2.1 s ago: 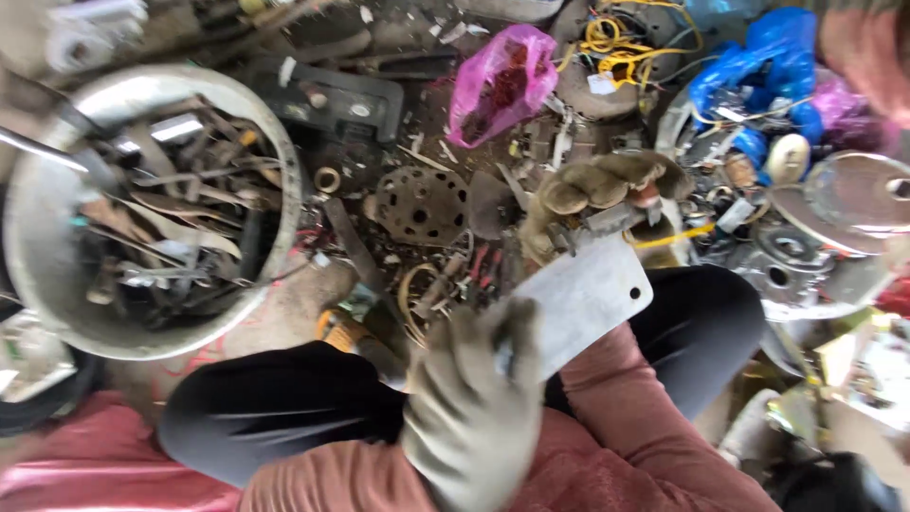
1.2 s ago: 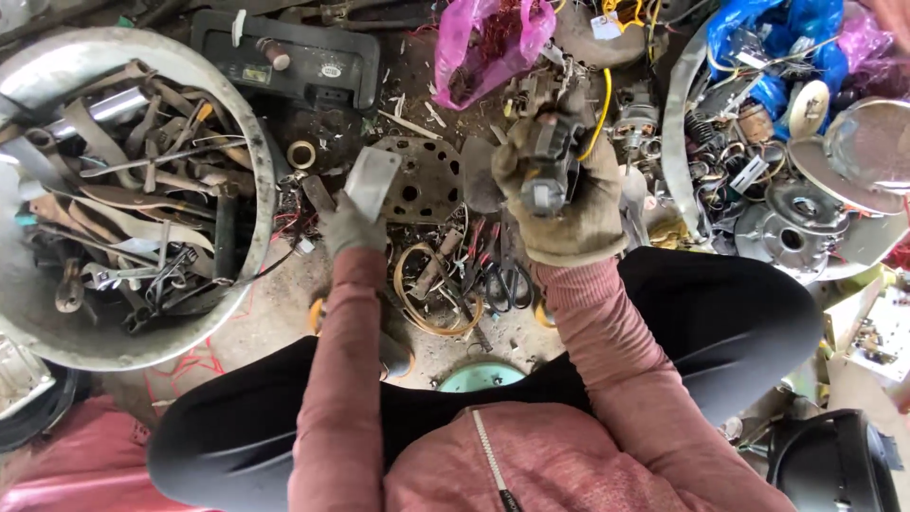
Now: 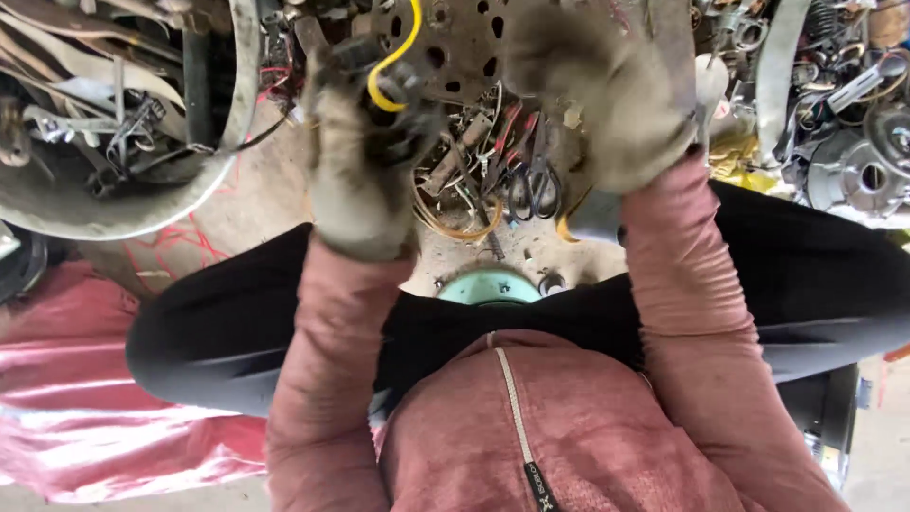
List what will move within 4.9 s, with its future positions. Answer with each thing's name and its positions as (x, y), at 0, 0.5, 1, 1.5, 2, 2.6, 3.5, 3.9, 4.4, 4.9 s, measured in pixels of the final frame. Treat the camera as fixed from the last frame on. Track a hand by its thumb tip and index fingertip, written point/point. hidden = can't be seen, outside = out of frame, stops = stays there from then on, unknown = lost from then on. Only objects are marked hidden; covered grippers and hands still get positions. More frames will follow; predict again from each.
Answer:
small motor stator with yellow wire: (384, 100) (436, 148) (411, 133) (394, 121) (384, 123) (379, 120) (373, 117) (379, 138) (363, 137) (366, 137)
large black-handled scissors: (532, 165) (554, 145) (588, 115) (505, 178) (498, 188) (480, 183) (487, 200) (495, 200) (582, 119) (558, 127)
left hand: (367, 116)/(372, 76) (433, 187)/(391, 108) (421, 168)/(378, 85) (418, 162)/(360, 79) (417, 162)/(355, 81) (408, 157)/(336, 84) (398, 150)/(323, 75) (387, 164)/(340, 81) (369, 161)/(335, 90) (364, 169)/(345, 82)
right hand: (545, 100)/(526, 68) (526, 207)/(548, 173) (568, 117)/(572, 95) (495, 237)/(524, 140) (490, 249)/(510, 155) (475, 235)/(499, 157) (488, 245)/(494, 183) (502, 246)/(504, 190) (594, 134)/(575, 131) (551, 114)/(536, 125)

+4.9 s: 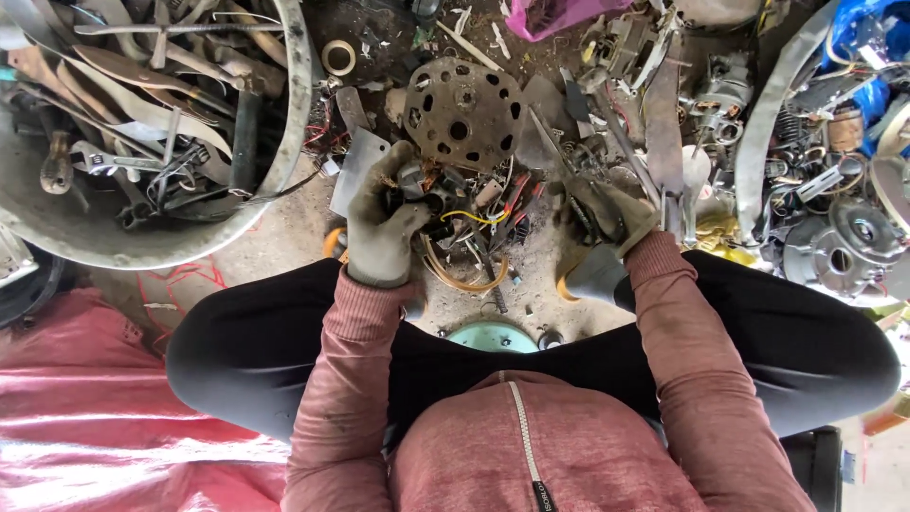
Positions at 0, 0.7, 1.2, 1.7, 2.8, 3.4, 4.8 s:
small motor stator with yellow wire: (417, 192) (448, 225) (500, 261) (458, 209) (455, 207) (446, 214) (451, 215)
large black-handled scissors: (576, 192) (512, 236) stops
left hand: (412, 219)/(405, 148) (437, 246)/(438, 159) (491, 263)/(475, 167) (442, 209)/(430, 163) (454, 220)/(426, 174) (406, 207)/(409, 161) (426, 234)/(409, 177)
right hand: (567, 181)/(552, 190) (556, 249)/(561, 230) (520, 272)/(492, 225) (505, 256)/(508, 209) (475, 244)/(479, 217) (525, 218)/(515, 197) (476, 254)/(494, 202)

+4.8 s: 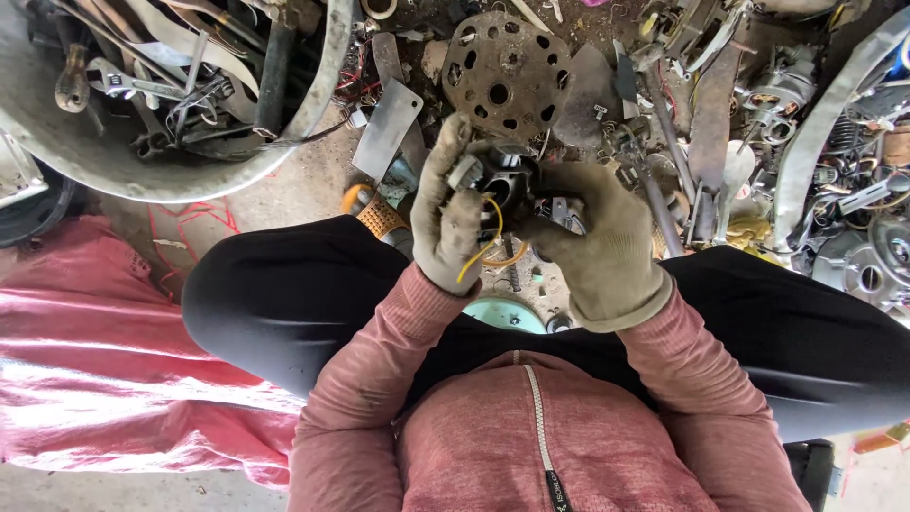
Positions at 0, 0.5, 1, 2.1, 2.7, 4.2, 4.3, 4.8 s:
small motor stator with yellow wire: (496, 182) (501, 189) (481, 167) (396, 132) (410, 130) (428, 147) (427, 146) (374, 144)
large black-handled scissors: (560, 210) hidden hidden (622, 205) (576, 218) (542, 221) (543, 238) (563, 240)
left hand: (468, 201)/(455, 133) (497, 183)/(478, 130) (472, 164)/(454, 123) (358, 142)/(329, 73) (419, 151)/(363, 93) (424, 178)/(427, 114) (428, 183)/(430, 119) (364, 174)/(369, 75)
right hand: (516, 229)/(546, 173) (513, 224)/(534, 216) (513, 196)/(525, 191) (592, 242)/(600, 192) (555, 268)/(596, 186) (532, 252)/(555, 216) (537, 260)/(537, 249) (589, 258)/(543, 252)

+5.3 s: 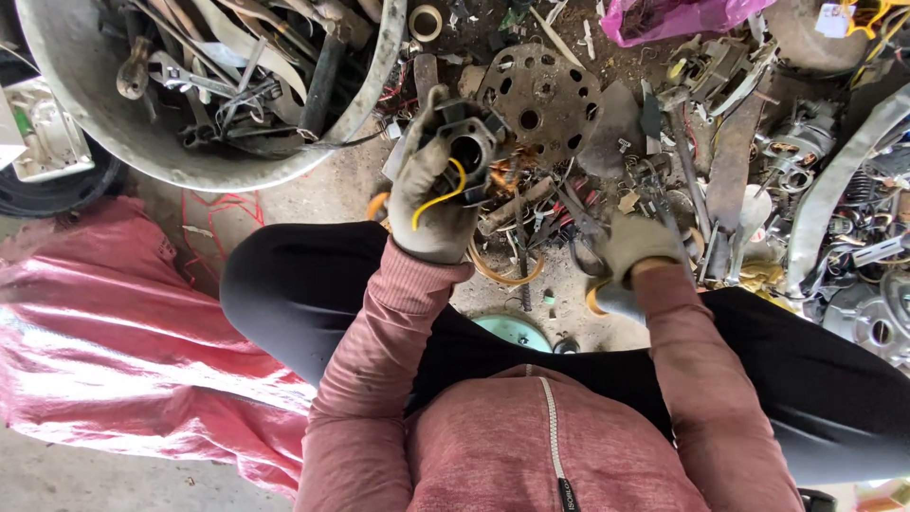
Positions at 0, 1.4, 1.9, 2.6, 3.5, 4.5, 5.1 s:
small motor stator with yellow wire: (464, 148) (515, 190) (473, 180) (485, 177) (507, 183) (519, 172) (512, 173)
bundle of copper wire: (508, 171) hidden (518, 214) (534, 202) hidden (567, 171) (566, 174)
left hand: (437, 154)/(443, 90) (513, 202)/(507, 169) (420, 168)/(472, 142) (437, 163)/(482, 143) (515, 176)/(510, 133) (507, 211)/(479, 148) (465, 165)/(481, 135)
right hand: (596, 231)/(610, 209) (575, 188)/(565, 192) (604, 198)/(569, 173) (560, 220)/(566, 163) (533, 217)/(545, 138) (574, 188)/(560, 139) (552, 201)/(566, 144)

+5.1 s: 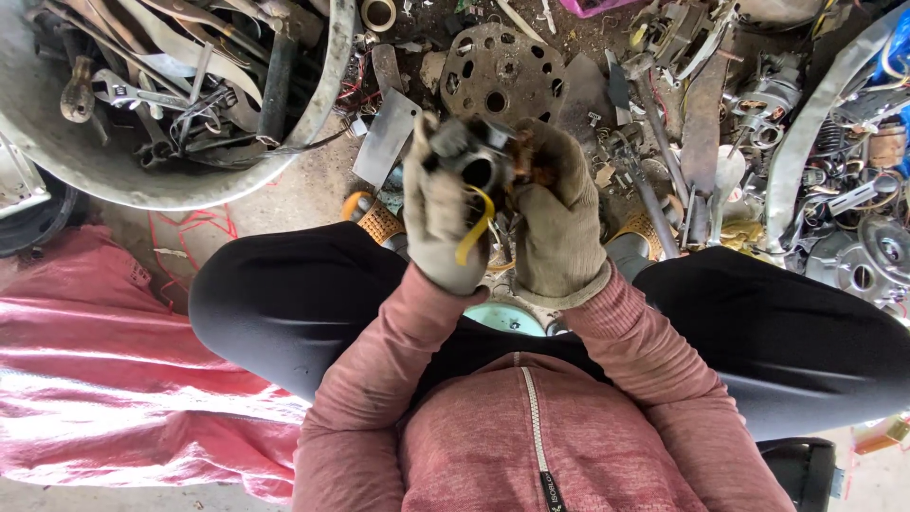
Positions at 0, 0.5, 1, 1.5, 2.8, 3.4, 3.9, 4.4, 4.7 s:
small motor stator with yellow wire: (475, 164) (468, 167) (487, 178) (497, 196) (452, 157) (442, 152) (440, 165) (443, 158) (451, 131)
bundle of copper wire: (532, 159) (539, 170) (555, 188) (581, 210) outside outside outside outside outside
left hand: (424, 160)/(440, 127) (456, 191)/(429, 138) (433, 177)/(455, 129) (455, 175)/(495, 154) (471, 180)/(444, 138) (429, 149)/(414, 128) (423, 150)/(417, 142) (422, 147)/(421, 137) (438, 129)/(432, 113)
right hand: (520, 189)/(529, 129) (538, 201)/(521, 127) (545, 228)/(533, 152) (552, 199)/(556, 192) outside outside outside outside outside

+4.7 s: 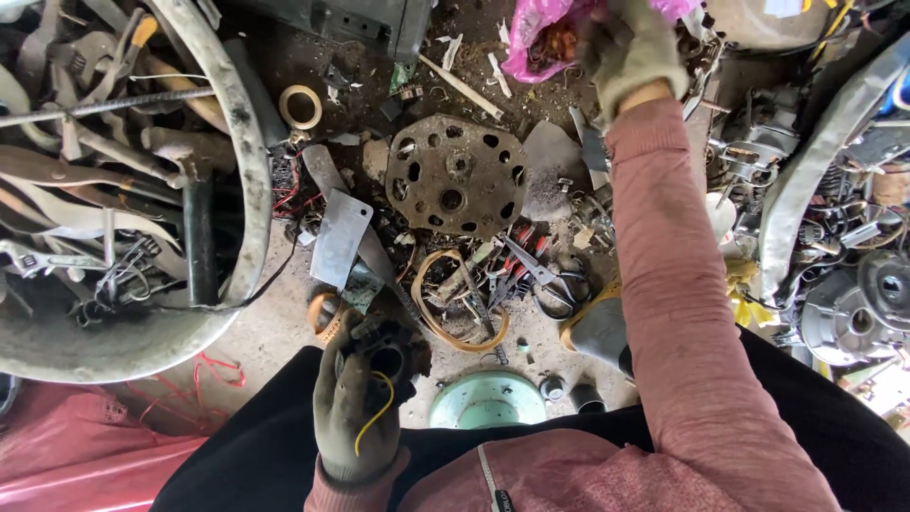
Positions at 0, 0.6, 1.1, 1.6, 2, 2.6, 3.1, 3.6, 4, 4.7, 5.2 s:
small motor stator with yellow wire: (385, 358) (378, 447) (422, 476) (435, 459) (413, 447) (463, 406) (475, 468) (379, 444) (373, 435) (389, 443) (398, 410)
large black-handled scissors: (542, 273) (542, 273) (542, 273) (542, 273) (542, 273) (569, 272) (587, 318) (636, 439) (581, 434) (587, 436) (590, 435)
left hand: (366, 369)/(359, 330) (319, 489)/(358, 393) (415, 506)/(391, 413) (393, 470)/(399, 384) (360, 470)/(401, 410) (421, 416)/(451, 360) (409, 473)/(493, 417) (314, 504)/(339, 375) (336, 466)/(319, 389) (347, 477)/(338, 402) (348, 436)/(368, 383)
right hand: outside outside/(416, 501) (471, 474)/(452, 454) (488, 453)/(487, 457) (626, 362)/(573, 306) (588, 301)/(587, 270) (592, 328)/(604, 257) outside/(617, 414) (581, 484)/(599, 407) (574, 486)/(601, 409) (575, 476)/(602, 411)

